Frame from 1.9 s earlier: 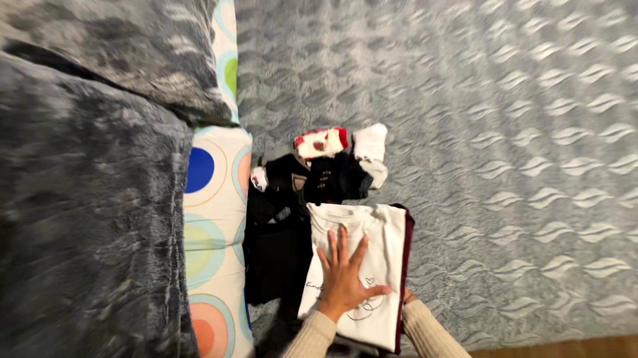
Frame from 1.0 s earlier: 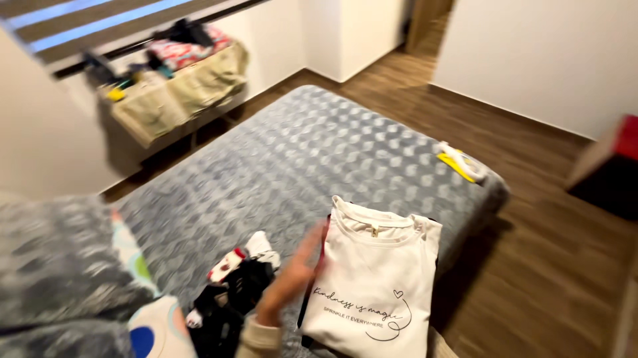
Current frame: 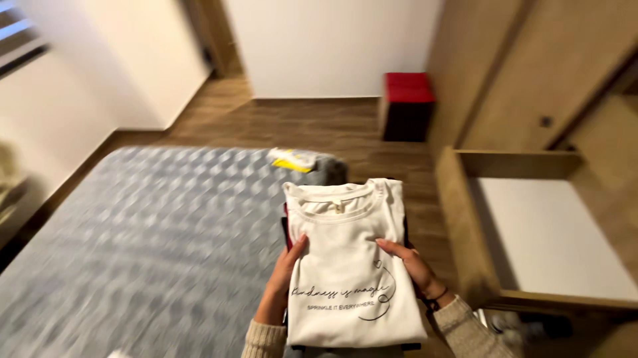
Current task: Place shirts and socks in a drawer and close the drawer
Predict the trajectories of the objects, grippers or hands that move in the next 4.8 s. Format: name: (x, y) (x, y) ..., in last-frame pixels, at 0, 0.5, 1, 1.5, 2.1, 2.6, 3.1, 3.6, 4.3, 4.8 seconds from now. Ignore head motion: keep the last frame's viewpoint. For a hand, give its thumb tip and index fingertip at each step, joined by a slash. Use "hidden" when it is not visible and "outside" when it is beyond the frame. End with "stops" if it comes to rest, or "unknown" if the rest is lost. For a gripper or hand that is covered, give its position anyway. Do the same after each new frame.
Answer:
stack of folded shirts with white printed T-shirt on top: (349, 265) (447, 196) (478, 160) (520, 138) (540, 161) (544, 177) (549, 151) (544, 151) (541, 157) (567, 162)
left hand: (306, 237)/(315, 233) (417, 165)/(419, 168) (474, 118)/(473, 134) (529, 107)/(537, 124) (550, 137)/(555, 146) (548, 161)/(545, 157) (518, 199)/(535, 171) (518, 200)/(538, 144) (514, 200)/(529, 169) (468, 244)/(500, 260)
right hand: (380, 242)/(371, 242) (480, 203)/(468, 201) (513, 197)/(514, 195) (547, 172)/(544, 173) (546, 203)/(538, 201) (550, 206)/(546, 206) (542, 157)/(559, 152) (541, 154)/(555, 158) (529, 220)/(553, 227) (447, 275)/(457, 298)

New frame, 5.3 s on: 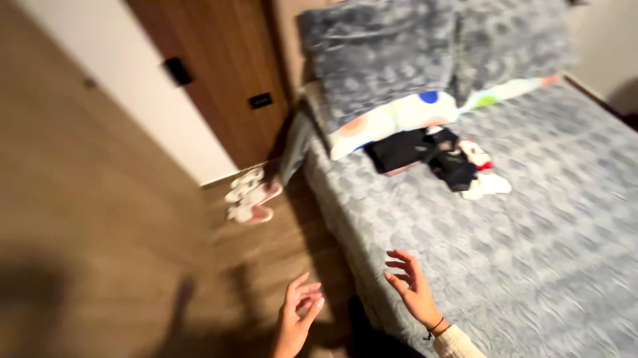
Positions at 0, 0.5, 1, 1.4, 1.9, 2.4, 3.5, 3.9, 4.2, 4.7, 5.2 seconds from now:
stack of folded black clothes: (396, 151) (396, 151) (396, 151) (396, 151) (396, 151) (398, 150) (399, 167) (347, 217) (307, 287) outside outside
left hand: (320, 300)/(308, 276) (361, 206)/(355, 189) (377, 155)/(376, 144) (383, 132)/(381, 126) (403, 133)/(394, 128) (415, 126)/(399, 130) (405, 145)/(411, 154) (361, 207)/(375, 225) (323, 282)/(339, 306) outside outside
right hand: (386, 275)/(392, 253) (408, 200)/(416, 186) (411, 179)/(423, 174) (401, 148)/(412, 152) (409, 145)/(419, 158) (405, 142)/(407, 158) (394, 180)/(407, 188) (329, 222)/(339, 242) (283, 291)/(289, 320) outside outside

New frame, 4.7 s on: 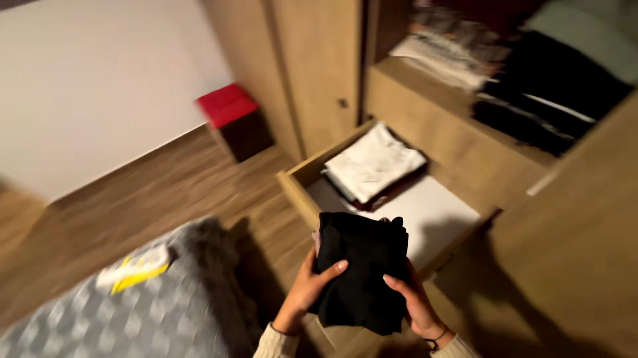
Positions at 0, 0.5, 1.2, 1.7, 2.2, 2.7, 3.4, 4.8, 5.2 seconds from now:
stack of folded black clothes: (361, 271) (409, 200) (438, 194) (443, 182) (444, 194) (451, 191) hidden hidden hidden
left hand: (343, 263)/(334, 242) (404, 177)/(405, 181) (443, 176)/(430, 185) (448, 190)/(460, 180) (448, 208)/(461, 198) (435, 282)/(446, 285) outside outside outside
right hand: (385, 277)/(386, 258) (426, 219)/(431, 216) (461, 205)/(476, 215) (413, 222)/(440, 202) (404, 224)/(433, 216) outside outside outside outside

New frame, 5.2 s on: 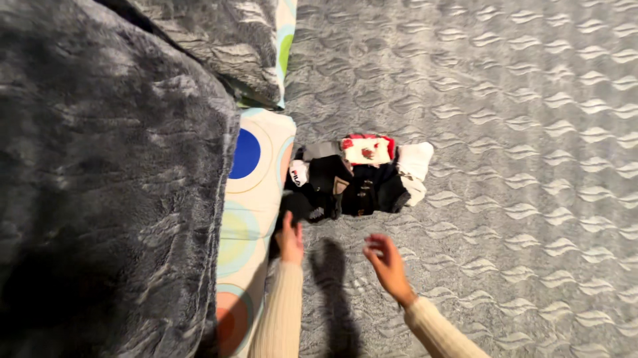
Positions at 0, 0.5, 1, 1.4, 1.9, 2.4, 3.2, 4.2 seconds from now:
bundle of black socks: (311, 205) (313, 233) (307, 247) (303, 246) (313, 255) (334, 242) (414, 328) outside
left hand: (286, 214)/(288, 219) (302, 254)/(299, 248) (282, 248)/(304, 237) (278, 242)/(304, 218) (290, 253)/(308, 249) (323, 241)/(315, 227) (401, 353)/(400, 291) outside
right hand: (364, 250)/(367, 238) (321, 209)/(324, 212) (326, 257)/(321, 239) (349, 238)/(339, 220) (356, 189)/(374, 194) (353, 236)/(353, 217) outside/(469, 323) outside

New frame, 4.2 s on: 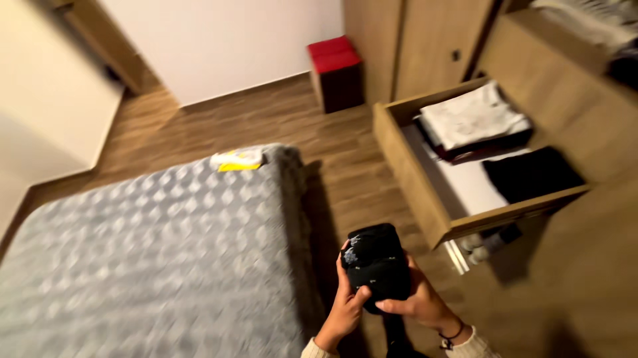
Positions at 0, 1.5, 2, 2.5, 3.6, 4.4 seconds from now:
bundle of black socks: (376, 266) (399, 130) (389, 134) (395, 121) hidden hidden
left hand: (363, 285)/(345, 242) (379, 181)/(411, 179) (380, 203)/(411, 198) (419, 191)/(421, 188) outside outside
right hand: (378, 303)/(382, 254) (412, 140)/(401, 117) (398, 141)/(387, 127) (406, 139)/(396, 111) (217, 329)/(189, 318) outside

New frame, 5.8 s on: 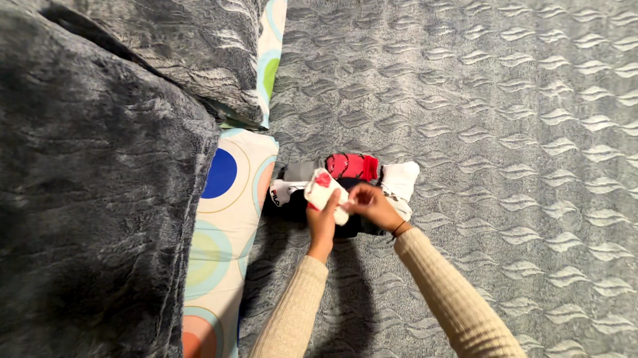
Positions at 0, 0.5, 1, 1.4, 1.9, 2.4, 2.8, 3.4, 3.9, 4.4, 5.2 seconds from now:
cream socks with red pattern: (327, 195) (319, 219) (323, 227) (326, 232) (329, 237) (385, 277) outside outside hidden outside outside
pink socks with red cuffs: (351, 166) (349, 170) (326, 208) (322, 222) (314, 249) (360, 290) outside outside hidden outside outside
white socks: (400, 179) (400, 179) (400, 179) (400, 179) (394, 174) (435, 277) outside hidden hidden outside outside
left hand: (341, 193)/(327, 187) (329, 208)/(322, 206) (295, 205)/(307, 195) (333, 209)/(319, 203) (323, 242)/(311, 232) (344, 289)/(348, 250) outside unknown
right hand: (343, 209)/(350, 202) (356, 172)/(367, 172) (342, 220)/(348, 212) (396, 189)/(398, 193) (388, 181)/(396, 182) (426, 305)/(431, 281) outside unknown

